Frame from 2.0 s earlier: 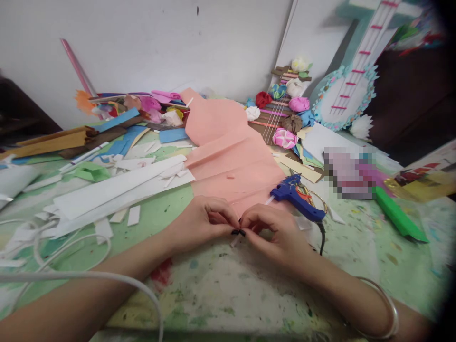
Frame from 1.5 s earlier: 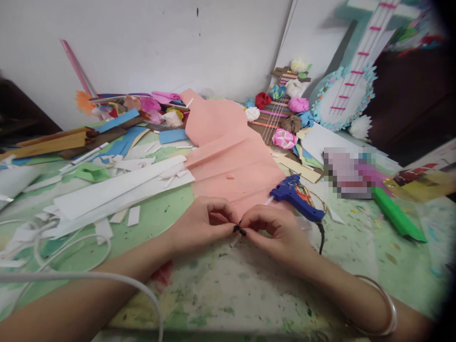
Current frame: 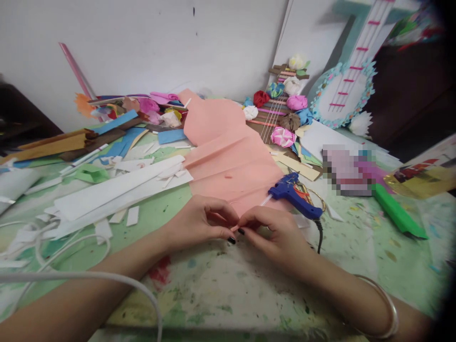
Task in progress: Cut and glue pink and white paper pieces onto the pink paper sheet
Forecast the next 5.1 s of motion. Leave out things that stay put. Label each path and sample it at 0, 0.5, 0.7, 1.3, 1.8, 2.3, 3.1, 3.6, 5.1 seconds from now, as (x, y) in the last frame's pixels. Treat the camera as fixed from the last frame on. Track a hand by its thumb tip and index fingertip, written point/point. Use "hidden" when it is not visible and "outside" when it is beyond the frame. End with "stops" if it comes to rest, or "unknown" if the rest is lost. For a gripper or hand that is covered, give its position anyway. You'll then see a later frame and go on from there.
blue hot glue gun: (293, 193) (293, 193) (289, 186) (294, 183) (345, 157) (317, 179) (282, 205) (283, 204) (292, 201)
small rolled pink paper piece: (234, 228) (224, 218) (223, 214) (223, 209) (219, 202) (223, 198) (224, 201) (223, 200) (224, 196)
left hand: (238, 238)/(237, 228) (237, 227)/(234, 221) (232, 221)/(231, 216) (226, 217)/(228, 210) (224, 206)/(225, 206) (227, 200)/(228, 206) (225, 203)/(230, 203) (226, 202)/(229, 205) (227, 199)/(228, 204)
right hand: (245, 229)/(240, 231) (275, 199)/(269, 198) (284, 193)/(296, 185) (294, 192)/(297, 188) (336, 163)/(341, 169) (307, 193)/(299, 198) (270, 220)/(267, 220) (271, 219)/(267, 219) (279, 217)/(272, 212)

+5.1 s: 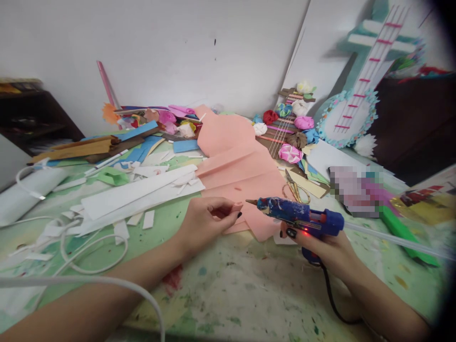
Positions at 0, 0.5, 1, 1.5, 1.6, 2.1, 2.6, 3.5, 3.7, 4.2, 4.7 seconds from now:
blue hot glue gun: (302, 217) (329, 206) (330, 206) (300, 219) (301, 219) (304, 219) (290, 210) (287, 209) (286, 209) (283, 213) (280, 215)
small rolled pink paper piece: (237, 207) (236, 207) (237, 209) (249, 226) (250, 227) (251, 227) (256, 233) (260, 237) (260, 237) (258, 237) (254, 234)
left hand: (241, 211)/(240, 215) (241, 215)/(242, 202) (242, 216)/(241, 206) (248, 233)/(247, 231) (247, 234)/(247, 232) (251, 233)/(249, 224) (252, 235)/(249, 225) (252, 232)/(258, 234) (253, 234)/(259, 236) (251, 235)/(256, 241) (247, 234)/(254, 239)
right hand: (289, 231)/(281, 226) (310, 221)/(301, 223) (311, 220)/(303, 223) (278, 241)/(265, 226) (278, 240)/(264, 228) (280, 236)/(269, 221) (266, 233)/(265, 222) (264, 232)/(265, 228) (264, 232)/(264, 230) (260, 234)/(261, 233) (258, 234)/(261, 231)

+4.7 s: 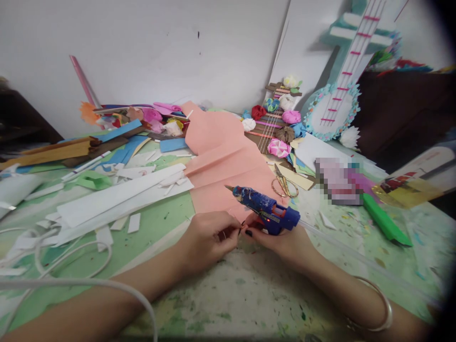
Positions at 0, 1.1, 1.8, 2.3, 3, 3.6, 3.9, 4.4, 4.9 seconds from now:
blue hot glue gun: (266, 209) (276, 203) (276, 203) (277, 202) (276, 204) (278, 212) (277, 217) (281, 218) (283, 220)
small rolled pink paper piece: (242, 229) (253, 235) (254, 236) (254, 235) (254, 238) (248, 229) stops
left hand: (235, 230)/(242, 234) (249, 233)/(248, 229) (250, 233)/(247, 228) (251, 233)/(246, 231) (250, 238)/(249, 232) (253, 239)/(244, 225) (252, 240)/(246, 233) (254, 239)/(245, 233) (256, 238)/(246, 234)
right hand: (245, 229)/(249, 226) (251, 226)/(254, 223) (252, 224)/(255, 220) (253, 223)/(257, 217) (251, 226)/(258, 221) (255, 228)/(255, 221) (254, 227)/(256, 223) stops

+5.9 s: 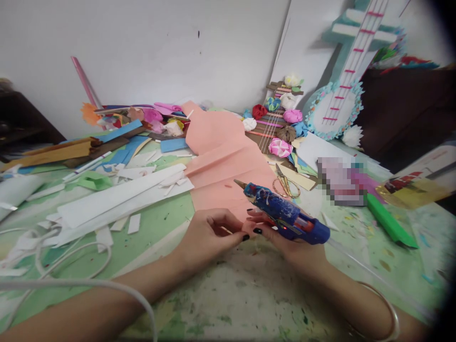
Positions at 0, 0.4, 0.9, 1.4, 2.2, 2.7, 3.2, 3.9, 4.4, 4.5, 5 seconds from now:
blue hot glue gun: (286, 212) (287, 205) (287, 206) (288, 201) (274, 201) (290, 205) (275, 220) stops
small rolled pink paper piece: (249, 229) (251, 229) (249, 232) (245, 219) (248, 234) (229, 212) (221, 206) stops
left hand: (250, 234)/(243, 235) (254, 235)/(248, 226) (248, 224)/(250, 224) (251, 228)/(244, 204) (256, 260)/(257, 223) (237, 225)/(227, 203) (230, 217)/(223, 196) (230, 217)/(222, 197) (228, 217)/(223, 197) stops
right hand: (256, 225)/(255, 217) (259, 221)/(258, 217) (259, 222)/(261, 217) (262, 215)/(262, 208) (254, 227)/(261, 214) (269, 220)/(272, 219) (262, 231)/(265, 232) stops

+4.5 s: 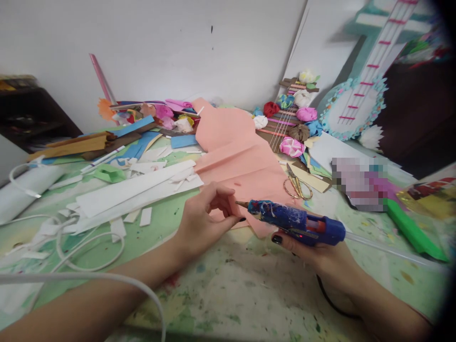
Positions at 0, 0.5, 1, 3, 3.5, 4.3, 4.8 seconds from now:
blue hot glue gun: (295, 221) (296, 221) (293, 222) (400, 238) (425, 245) outside outside
gold-handled scissors: (296, 183) (296, 183) (296, 183) (296, 183) (296, 183) (293, 173) (308, 182)
left hand: (240, 215)/(237, 196) (240, 215)/(237, 199) (240, 214)/(235, 194) (238, 217)/(241, 195) (238, 218)/(237, 200) (238, 213)/(232, 194) (248, 221)/(243, 196)
right hand: (275, 232)/(278, 233) (275, 232)/(279, 233) (274, 235)/(275, 235) (391, 251)/(397, 241) unknown

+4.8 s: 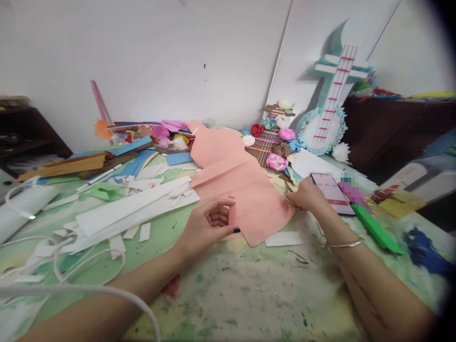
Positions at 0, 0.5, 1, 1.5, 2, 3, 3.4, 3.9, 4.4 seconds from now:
gold-handled scissors: (291, 193) (291, 179) (245, 197) (245, 196) (250, 195) (246, 197) stops
left hand: (241, 228)/(236, 207) (241, 229)/(232, 208) (247, 235)/(232, 219) (249, 234)/(232, 216) (248, 232)/(230, 212) (246, 233)/(231, 213) (248, 231)/(233, 213) (248, 231)/(230, 215) (248, 232)/(237, 211)
right hand: (288, 196)/(301, 184) (293, 179)/(293, 175) (249, 205)/(246, 195) (249, 204)/(246, 195) (254, 199)/(251, 191) (250, 204)/(246, 194) (249, 205)/(246, 195) (249, 205)/(252, 192) (249, 206)/(252, 191)

